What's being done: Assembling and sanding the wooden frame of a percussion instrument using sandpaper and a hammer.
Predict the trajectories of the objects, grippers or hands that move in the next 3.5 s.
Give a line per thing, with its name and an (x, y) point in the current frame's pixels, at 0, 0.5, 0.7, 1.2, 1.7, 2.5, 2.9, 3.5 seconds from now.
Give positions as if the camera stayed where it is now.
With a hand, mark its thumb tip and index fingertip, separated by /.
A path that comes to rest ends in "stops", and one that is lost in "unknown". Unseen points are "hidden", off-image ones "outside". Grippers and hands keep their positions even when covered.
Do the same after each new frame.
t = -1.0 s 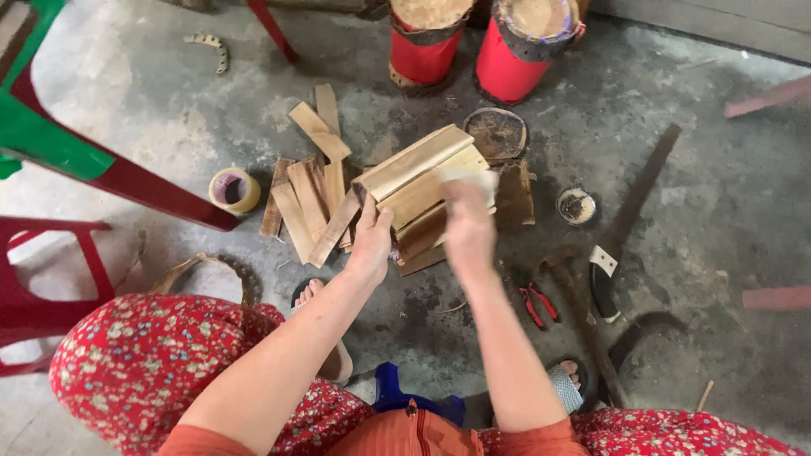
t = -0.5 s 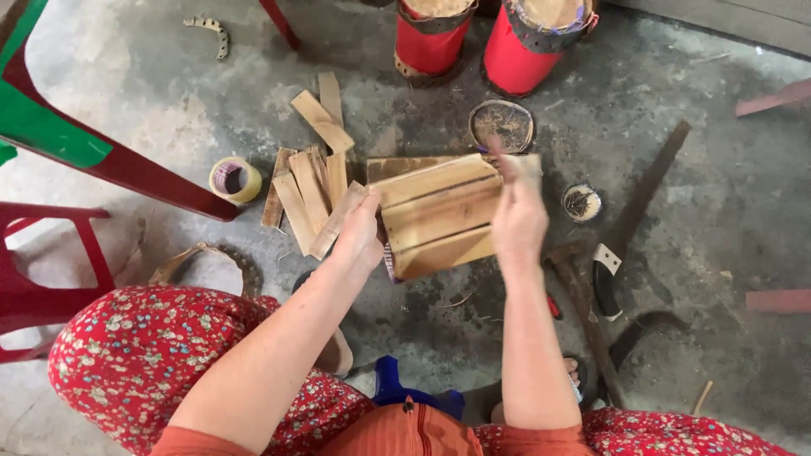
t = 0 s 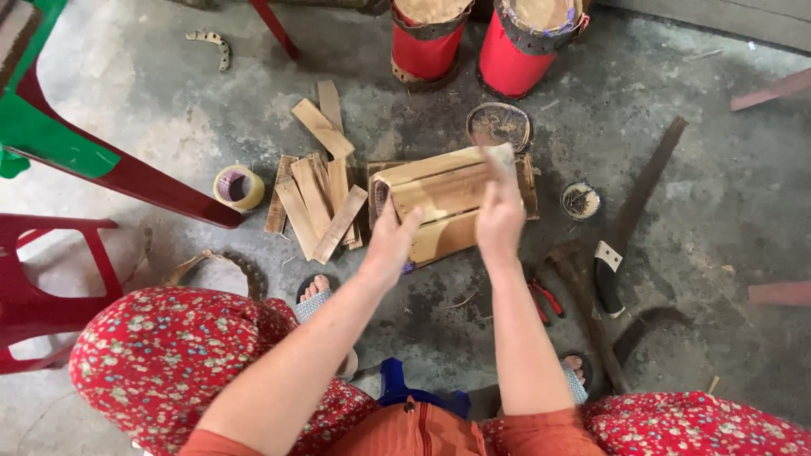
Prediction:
wooden slat drum frame: (442, 203) (450, 187) (442, 191) (448, 191) (443, 187) (435, 195) (437, 195) (436, 187)
sandpaper piece, white-backed with reddish grit: (497, 160) (442, 197) (511, 184) (569, 164) (475, 180) (511, 191) (541, 203) (510, 210)
left hand: (420, 212)/(390, 189) (399, 194)/(395, 183) (411, 192)/(402, 177) (416, 176)/(402, 172) (416, 180)/(405, 172) (396, 164)/(397, 178) (386, 164)/(389, 176) (384, 155)/(389, 175)
right hand: (491, 181)/(488, 161) (445, 218)/(420, 193) (488, 199)/(478, 172) (559, 193)/(566, 166) (475, 207)/(457, 184) (492, 206)/(478, 188) (533, 213)/(515, 197) (482, 221)/(471, 200)

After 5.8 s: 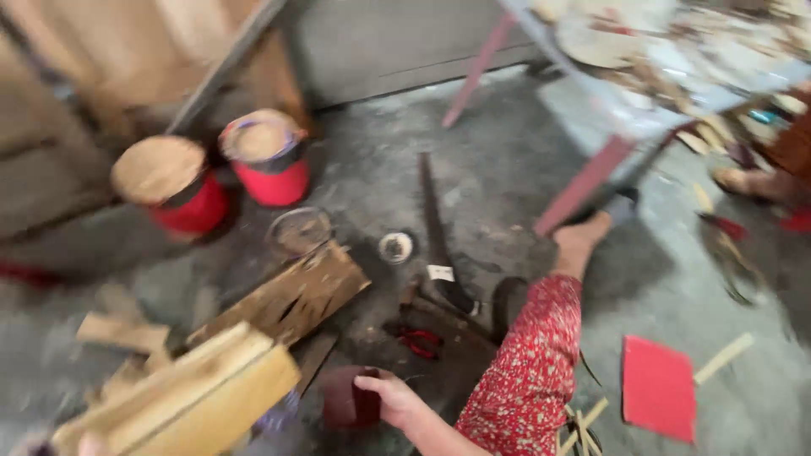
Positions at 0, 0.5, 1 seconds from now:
wooden slat drum frame: (177, 399) (262, 334) (255, 346)
sandpaper piece, white-backed with reddish grit: (348, 396) (386, 301) (320, 301)
left hand: (84, 400)/(112, 384) (192, 364)/(218, 351) (202, 344)/(211, 362)
right hand: (361, 382)/(349, 374) (392, 317)/(387, 300) (302, 320)/(289, 307)

